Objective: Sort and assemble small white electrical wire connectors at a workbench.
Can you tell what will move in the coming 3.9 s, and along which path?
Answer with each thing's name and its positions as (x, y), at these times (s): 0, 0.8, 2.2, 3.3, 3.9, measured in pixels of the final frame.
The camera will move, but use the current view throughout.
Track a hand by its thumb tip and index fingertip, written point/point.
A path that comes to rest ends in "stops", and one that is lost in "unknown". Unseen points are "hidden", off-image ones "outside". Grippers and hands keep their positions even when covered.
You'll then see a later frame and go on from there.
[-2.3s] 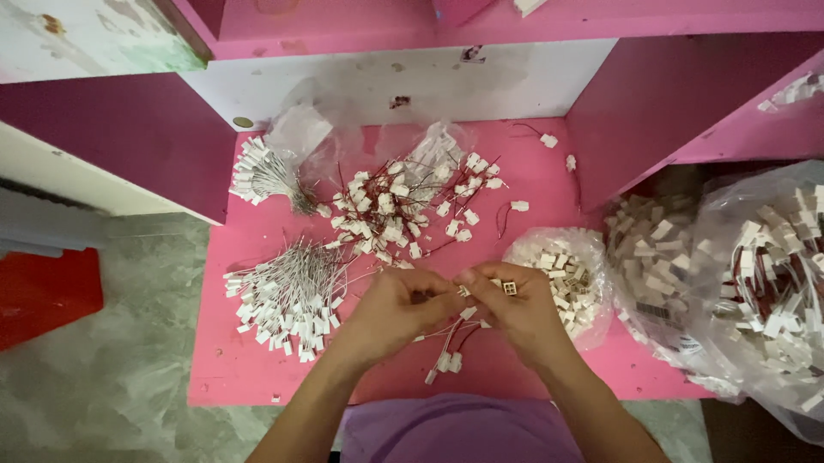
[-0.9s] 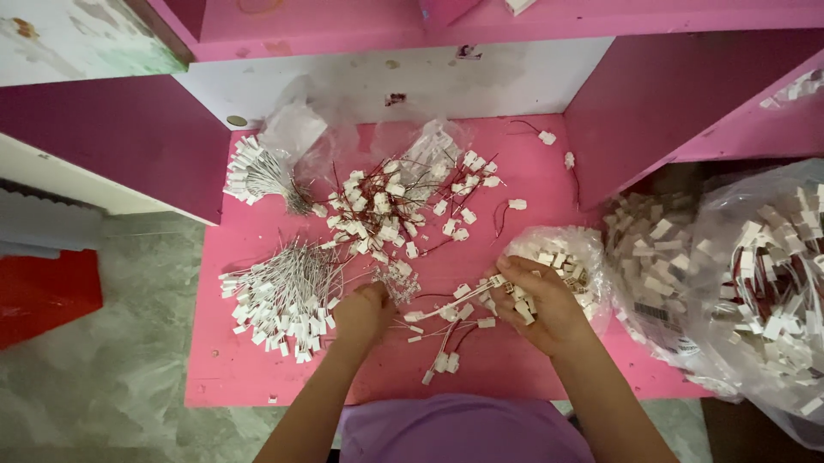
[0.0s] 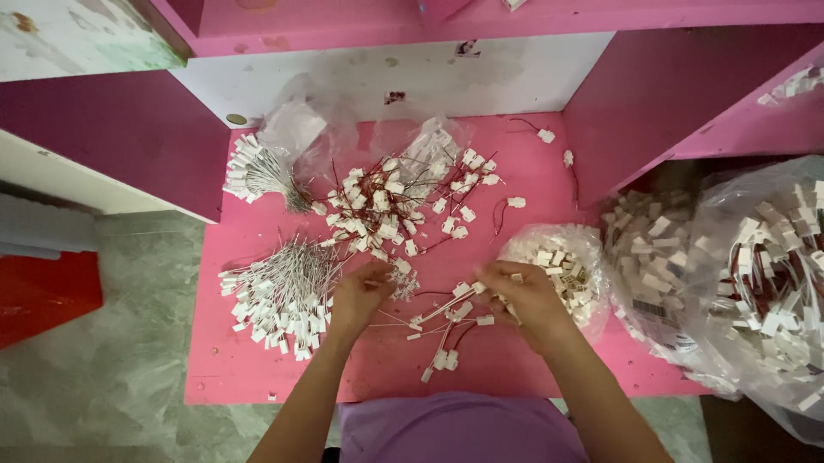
handful of white connector housings: (509, 301) (484, 305) (498, 276) (497, 305) (476, 308)
assembled red and white wire harness: (453, 301) (444, 304) (462, 299) (454, 329) (445, 342)
left hand: (393, 286)/(389, 270) (443, 277)/(449, 259) (459, 287)/(459, 266) (454, 298)/(459, 280) (441, 256)/(451, 256)
right hand: (480, 273)/(479, 284) (458, 278)/(448, 285) (469, 265)/(475, 280) (473, 287)/(473, 302) (449, 311)/(452, 307)

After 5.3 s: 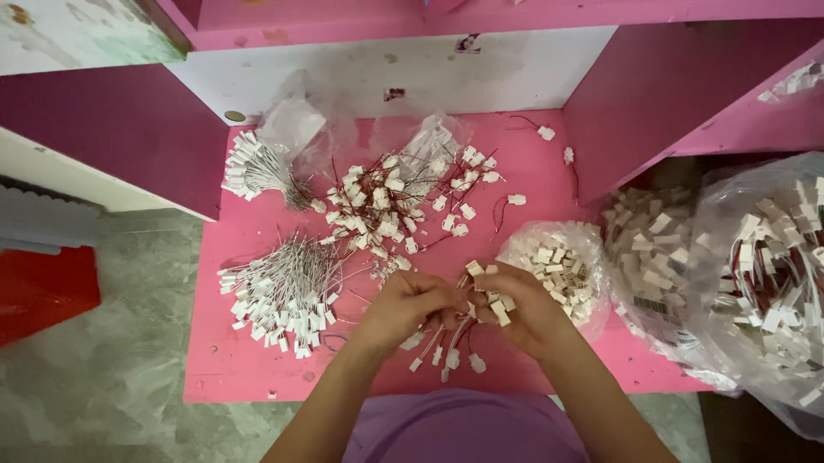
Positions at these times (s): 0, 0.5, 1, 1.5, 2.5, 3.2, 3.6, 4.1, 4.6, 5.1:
handful of white connector housings: (498, 306) (495, 315) (500, 306) (500, 313) (493, 318) (489, 320) (493, 315) (513, 301) (497, 306) (503, 307)
white connector with red wires: (415, 338) (413, 333) (413, 346) (410, 350) (403, 337) (399, 332) (429, 295) (433, 300) (444, 299) (445, 294)
left hand: (454, 294)/(460, 309) (448, 288)/(457, 303) (450, 292)/(456, 309) (448, 287)/(452, 305) (442, 290)/(452, 305) (437, 287)/(444, 303) (429, 276)/(438, 282) (433, 307)/(434, 289) (458, 277)/(463, 270) (465, 287)/(468, 270)
right hand: (483, 278)/(472, 276) (474, 286)/(459, 276) (490, 272)/(475, 263) (476, 281)/(464, 276) (468, 288)/(460, 277) (463, 290)/(452, 275) (469, 272)/(457, 279) (498, 264)/(493, 274) (476, 274)/(469, 282) (487, 265)/(481, 269)

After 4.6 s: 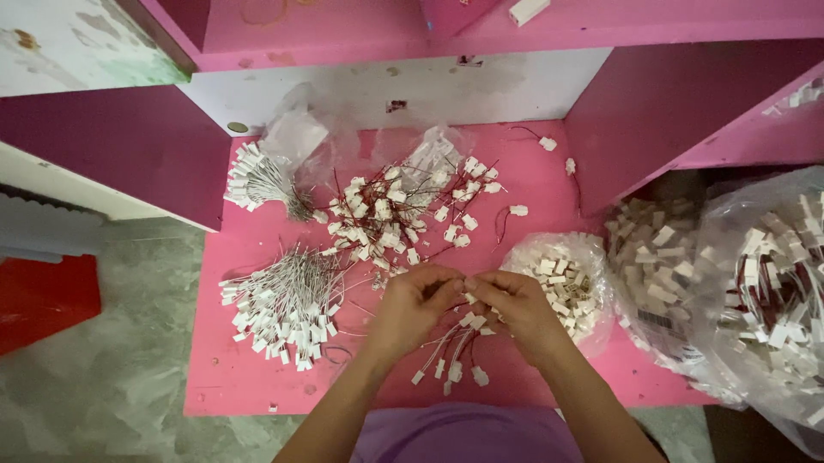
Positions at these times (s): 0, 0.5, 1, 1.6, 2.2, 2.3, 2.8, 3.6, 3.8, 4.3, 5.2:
handful of white connector housings: (497, 316) (503, 318) (492, 318) (495, 322) hidden hidden hidden (484, 301) (486, 304) (485, 301) hidden
white connector with red wires: (444, 309) (445, 305) (432, 317) (419, 329) (368, 389) (368, 380) (400, 372) (413, 376) (446, 367) (407, 340) (427, 318)
white wire lead with plug: hidden hidden hidden hidden (365, 312) (370, 299) (386, 290) (425, 319) (422, 333) (411, 324) (410, 330)
left hand: (458, 288)/(463, 280) (465, 298)/(468, 281) (466, 300)/(468, 286) (311, 301)/(307, 299) (367, 316)/(374, 319) (366, 312)/(373, 316) (379, 297)/(391, 302) (430, 302)/(440, 306) (433, 311)/(443, 320) (430, 290)/(437, 299) (433, 300)/(431, 314)
right hand: (476, 284)/(469, 292) (487, 275)/(481, 279) (480, 277)/(485, 289) (477, 280)/(476, 294) (380, 326)/(381, 336) (384, 323)/(387, 334) (400, 318)/(398, 326) (461, 270)/(450, 278) (460, 270)/(455, 279) (461, 266)/(451, 275) (455, 269)/(451, 278)

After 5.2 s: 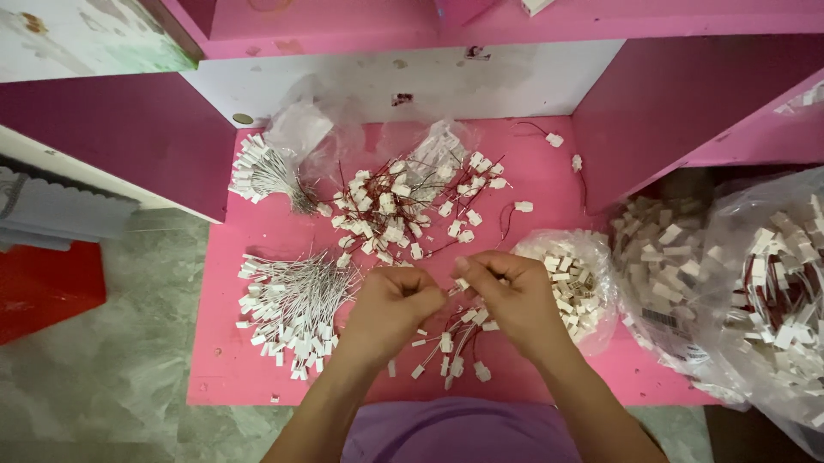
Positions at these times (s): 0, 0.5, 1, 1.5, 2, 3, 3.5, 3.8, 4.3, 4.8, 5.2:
white connector with red wires: (431, 315) (433, 311) (434, 308) (441, 336) (438, 338) (443, 304) (459, 318) (473, 325) (449, 341) stops
white wire lead with plug: (415, 327) (387, 303) (433, 310) (434, 332) (434, 337) (434, 299) (456, 309) (477, 328) (478, 356) stops
white connector with red wires: (465, 235) (465, 235) (465, 235) (465, 235) (465, 235) (465, 235) (465, 235) (465, 235) (472, 241) (475, 283) (459, 312)
left hand: (438, 297)/(435, 311) (448, 289)/(447, 300) (406, 286)/(402, 295) (404, 306)/(405, 298) (403, 313)/(396, 306) (459, 299)/(454, 284) (468, 304)/(468, 288) (479, 331)/(481, 316) (448, 248)/(444, 242) (441, 252)/(449, 258) (450, 251)/(457, 249)
right hand: (461, 266)/(457, 275) (457, 270)/(450, 279) (477, 275)/(480, 296) (469, 284)/(468, 302) (466, 291)/(463, 305) (470, 271)/(468, 279) (476, 284)/(482, 296) (490, 307)/(493, 318) (496, 283)/(494, 286) (472, 280)/(471, 289) (462, 303)/(459, 316)

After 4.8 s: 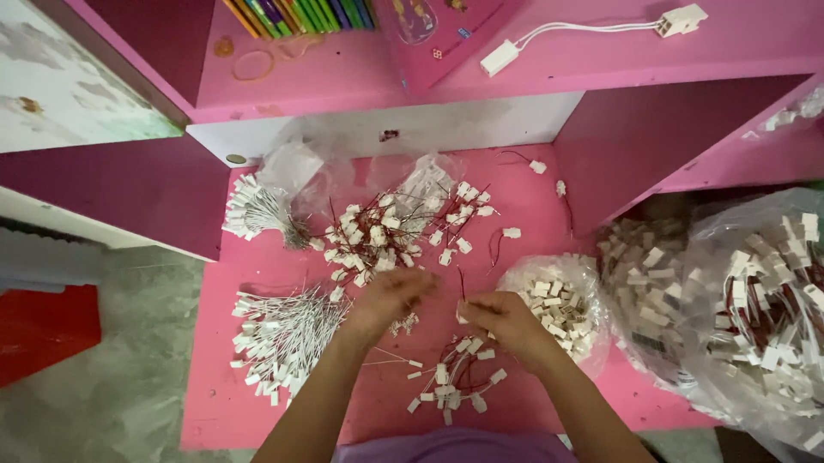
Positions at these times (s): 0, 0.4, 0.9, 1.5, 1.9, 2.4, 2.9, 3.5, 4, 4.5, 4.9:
handful of white connector housings: hidden (487, 356) (500, 325) (499, 329) (490, 318) (490, 321) (497, 346) (498, 347) (503, 333) (495, 314) (494, 310)
white connector with red wires: (462, 313) (445, 342) (464, 321) (437, 349) (419, 342) (426, 351) (426, 344) (432, 346) (425, 344) stops
left hand: (431, 281)/(439, 286) (438, 279)/(445, 277) (461, 298)/(459, 299) (453, 300)/(463, 305) (436, 302)/(440, 307) (446, 307)/(448, 317) (446, 306)/(447, 317) (454, 307)/(458, 314) (446, 325)/(437, 333) (447, 321)/(438, 334) (442, 319)/(444, 326)
right hand: (463, 307)/(462, 315) (452, 331)/(450, 344) (477, 282)/(469, 292) (476, 286)/(466, 299) (486, 274)/(468, 279) (481, 288)/(473, 288) (469, 309)/(460, 302) (470, 301)/(456, 306) (484, 290)/(477, 304) (463, 303)/(454, 308) (466, 298)/(455, 301)

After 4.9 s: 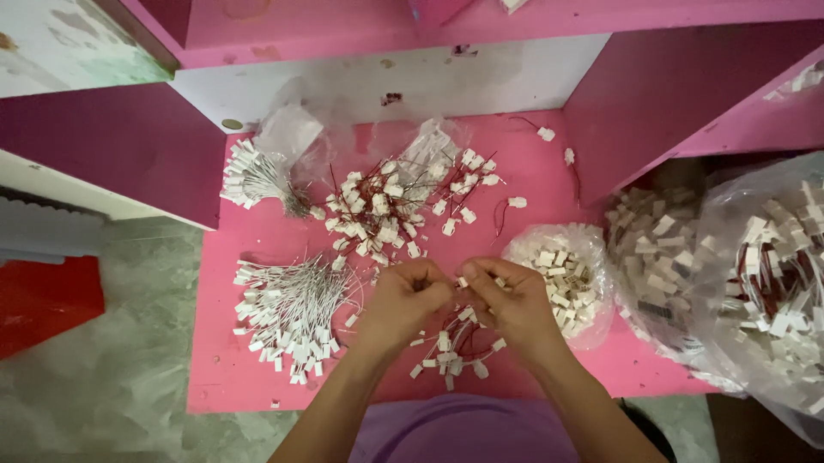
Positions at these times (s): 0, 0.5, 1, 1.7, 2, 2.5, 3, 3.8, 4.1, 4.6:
handful of white connector housings: (500, 283) (494, 286) (495, 309) (491, 306) (487, 304) (488, 284) (487, 296) (484, 316) (481, 311) (487, 306)
white connector with red wires: (430, 316) (421, 315) (419, 321) (420, 314) (422, 311) (431, 306) (414, 334) (425, 346) (418, 335) (433, 315)
left hand: (446, 291)/(448, 298) (419, 278)/(427, 272) (398, 298)/(389, 296) (399, 281)/(393, 279) (423, 284)/(429, 272) (446, 286)/(442, 284) (442, 271)/(449, 264) (451, 288)/(457, 268) (440, 279)/(449, 262) (450, 286)/(460, 268)

